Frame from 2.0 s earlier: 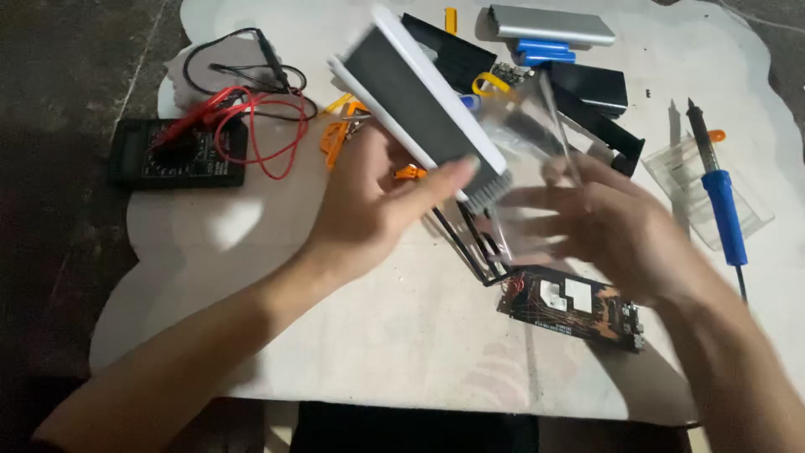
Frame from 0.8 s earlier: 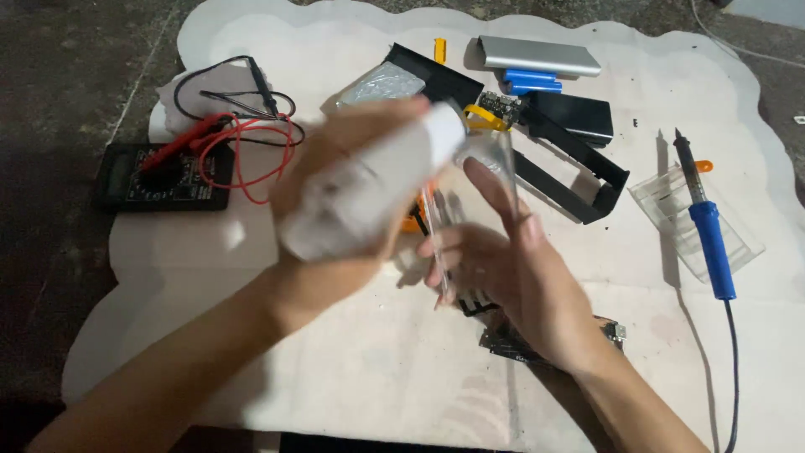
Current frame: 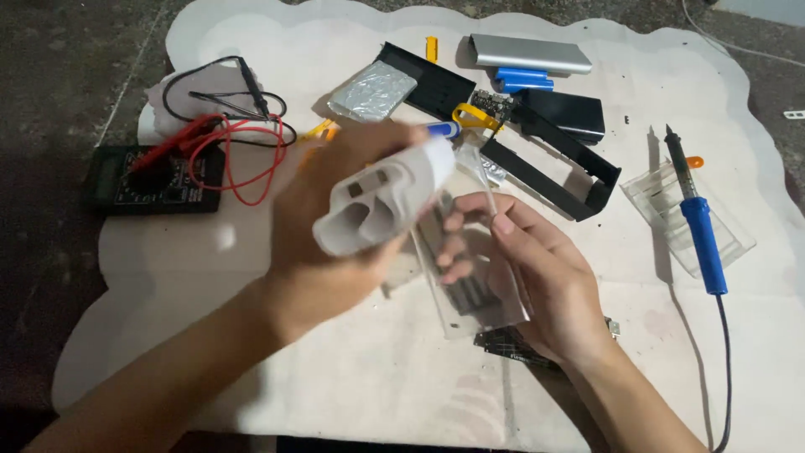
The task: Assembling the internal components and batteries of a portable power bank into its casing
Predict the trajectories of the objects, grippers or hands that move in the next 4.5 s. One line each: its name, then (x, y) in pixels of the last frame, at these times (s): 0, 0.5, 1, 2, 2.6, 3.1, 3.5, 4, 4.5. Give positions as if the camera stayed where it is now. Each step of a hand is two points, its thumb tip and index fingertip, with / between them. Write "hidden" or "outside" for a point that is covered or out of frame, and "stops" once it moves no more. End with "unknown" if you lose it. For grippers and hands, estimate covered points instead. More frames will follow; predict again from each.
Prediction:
white cleaning brush with grey bristles: (387, 195) (396, 189) (381, 167) (441, 229) (479, 294) (440, 249) (414, 210) (388, 185) (481, 304)
clear plastic cover: (472, 249) (488, 192) (497, 236) hidden hidden hidden hidden hidden hidden
black casing frame with yellow strap: (548, 161) (548, 161) (548, 161) (486, 165) (483, 172) (485, 164) (482, 166) (495, 164) (474, 189)
left hand: (401, 199)/(433, 182) (443, 239)/(442, 213) (423, 209)/(423, 190) (410, 184)/(437, 163) (466, 266)/(500, 230) (473, 283)/(453, 194) (455, 232)/(440, 179) (424, 207)/(412, 150) (481, 295)/(512, 267)
right hand: (496, 220)/(458, 212) (522, 204)/(496, 172) (536, 209)/(601, 132) (547, 209)/(487, 200) (545, 210)/(491, 200) (551, 205)/(484, 200) (551, 198)/(483, 205) (566, 194)/(479, 209) (541, 209)/(491, 212)

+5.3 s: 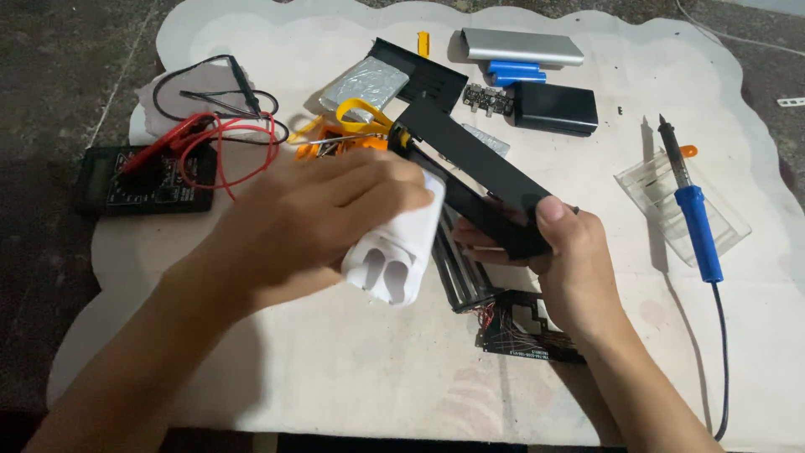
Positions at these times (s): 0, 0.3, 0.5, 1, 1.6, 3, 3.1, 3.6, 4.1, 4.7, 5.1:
white cleaning brush with grey bristles: (396, 239) (425, 258) (474, 329) (358, 168) (431, 242) (411, 192) (435, 238) (438, 249) (429, 205) (441, 237) (434, 218)
black casing frame with yellow strap: (475, 180) (475, 180) (477, 179) (475, 165) (443, 168) (437, 166) (441, 173) (438, 168) (463, 152) (454, 157) (450, 159)
left hand: (407, 221)/(425, 197) (416, 244)/(439, 223) (472, 306)/(505, 295) (399, 182)/(390, 149) (428, 249)/(446, 212) (426, 218)/(421, 180) (395, 206)/(429, 189) (440, 247)/(460, 221) (462, 240)/(456, 188) (466, 267)/(437, 210) (467, 260)/(451, 222)
right hand: (543, 198)/(479, 205) (538, 198)/(485, 214) (544, 203)/(484, 204) (482, 233)/(522, 152) (485, 220)/(491, 177) (459, 226)/(487, 179) (469, 223)/(489, 179) (470, 222)/(488, 179) (457, 254)/(539, 192) (469, 282)/(554, 199) (452, 270)/(534, 197)

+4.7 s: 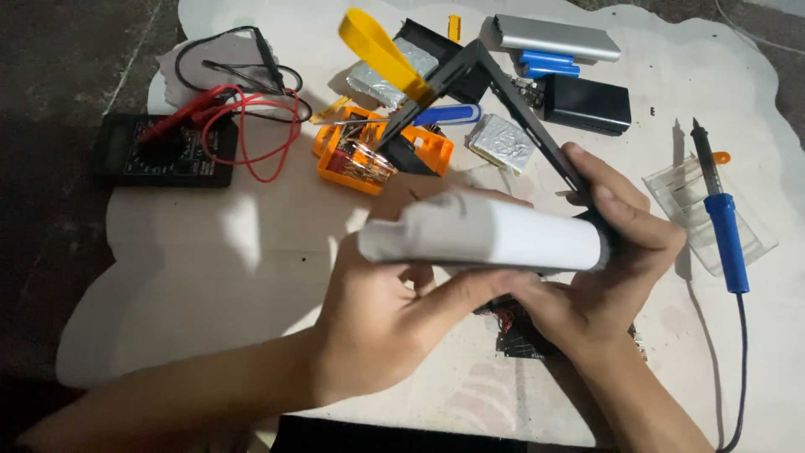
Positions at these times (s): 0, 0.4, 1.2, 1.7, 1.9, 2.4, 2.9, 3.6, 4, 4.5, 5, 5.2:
white cleaning brush with grey bristles: (484, 235) (474, 214) (470, 213) (466, 201) (338, 81) (409, 138) (433, 166) (525, 293) (536, 299) (508, 217) (509, 224) (465, 177)
black casing frame with yellow strap: (497, 151) (490, 152) (509, 160) (507, 164) (531, 190) (603, 187) (587, 173) (624, 185) (621, 181) (596, 191) (606, 187) (621, 168)
left hand: (510, 270)/(483, 207) (506, 261)/(491, 220) (501, 256)/(481, 204) (496, 249)/(480, 208) (387, 122)/(354, 61) (439, 167)/(422, 116) (460, 191)/(452, 150) (517, 279)/(547, 244) (510, 276)/(543, 237) (523, 268)/(524, 152) (515, 268)/(518, 170) (494, 229)/(466, 193)
right hand: (501, 283)/(603, 203) (482, 269)/(580, 199) (492, 262)/(584, 189) (505, 261)/(574, 190) (516, 250)/(637, 141) (613, 237)/(688, 114) (546, 210)/(569, 138) (701, 251)/(544, 157) (701, 243)/(535, 168) (681, 211)/(518, 164) (694, 191)/(529, 160) (716, 159)/(549, 146)

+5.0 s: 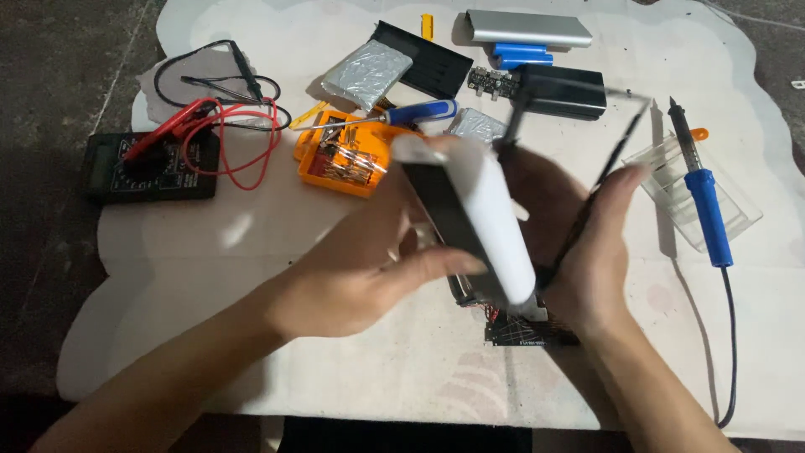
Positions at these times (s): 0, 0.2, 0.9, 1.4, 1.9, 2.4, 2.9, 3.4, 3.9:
white cleaning brush with grey bristles: (468, 220) (421, 177) (412, 187) (431, 228) (449, 284) (462, 294) (438, 274) (454, 284) (418, 228)
black casing frame with yellow strap: (566, 176) (580, 157) (595, 177) (578, 178) (579, 177) (585, 177) (608, 172) (606, 180) (577, 189)
left hand: (474, 263)/(474, 167) (452, 226)/(425, 192) (443, 223)/(423, 153) (464, 260)/(445, 194) (479, 302)/(484, 254) (479, 303)/(499, 274) (457, 295)/(471, 243) (475, 321)/(481, 260) (454, 252)/(441, 195)
right hand: (643, 174)/(495, 155) (663, 142)/(514, 141) (666, 162)/(503, 135) (671, 153)/(501, 132) (674, 149)/(525, 113) (675, 149)/(509, 128) (695, 153)/(520, 149) (704, 159)/(531, 142) (641, 147)/(546, 127)

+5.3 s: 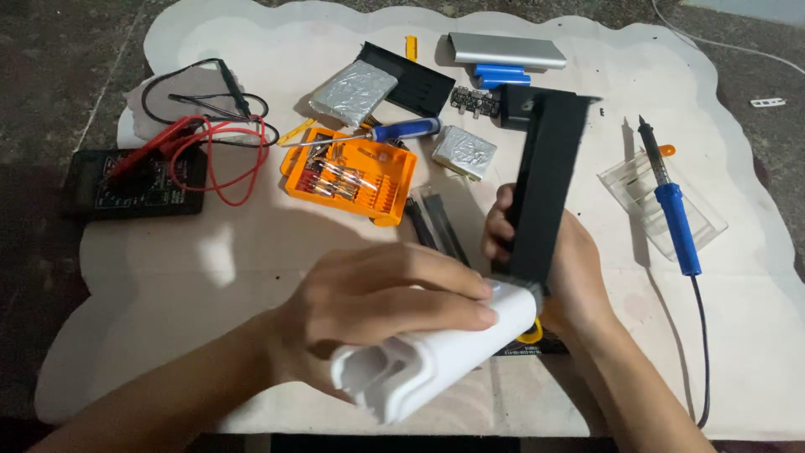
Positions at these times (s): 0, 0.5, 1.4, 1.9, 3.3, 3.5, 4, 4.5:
white cleaning brush with grey bristles: (440, 346) (343, 170) (420, 269) (377, 210) (378, 172) (357, 152) (425, 219) (433, 237)
black casing frame with yellow strap: (543, 195) (471, 230) (508, 184) (468, 225) (470, 194) (463, 203) (474, 186) (515, 183)
left hand: (457, 359)/(475, 306) (388, 184)/(335, 126) (453, 297)/(430, 220) (423, 230)/(394, 175) (407, 189)/(381, 167) (378, 173)/(360, 154) (453, 253)/(418, 190) (466, 276)/(442, 201)
right hand: (528, 193)/(502, 206) (485, 208)/(480, 244) (511, 282)/(515, 150) (445, 317)/(471, 169) (531, 209)/(496, 153) (506, 225)/(497, 147) (535, 192)/(516, 148) (509, 243)/(489, 206)

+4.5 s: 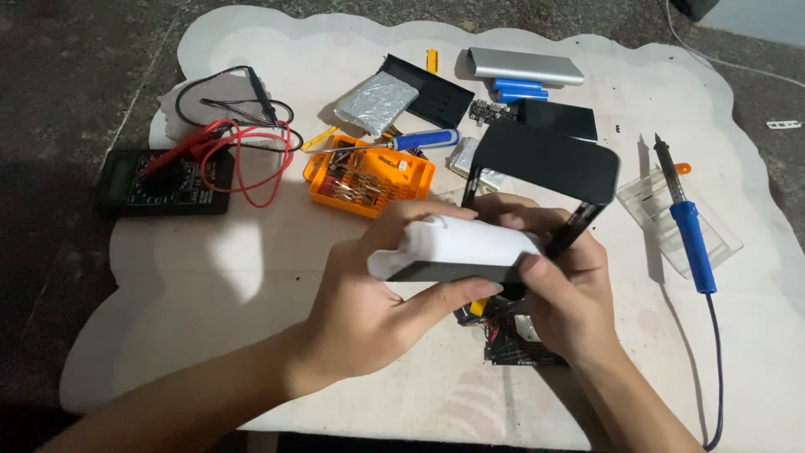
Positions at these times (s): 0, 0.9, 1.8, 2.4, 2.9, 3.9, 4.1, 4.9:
white cleaning brush with grey bristles: (455, 252) (445, 276) (456, 273) (449, 235) (408, 229) (393, 207) (393, 203) (392, 188)
black casing frame with yellow strap: (535, 201) (503, 258) (505, 243) (499, 237) (499, 239) (513, 225) stops
left hand: (485, 290)/(465, 217) (467, 287)/(467, 230) (450, 258)/(487, 268) (461, 278)/(471, 227) (461, 254)/(439, 200) (443, 235)/(423, 168) (446, 229)/(427, 170) (442, 234)/(432, 172)
right hand: (528, 260)/(508, 222) (518, 275)/(494, 214) (525, 236)/(486, 226) (524, 218)/(472, 210) (518, 219)/(473, 224) (553, 208)/(479, 198) (569, 201)/(483, 199) (560, 200)/(479, 201)

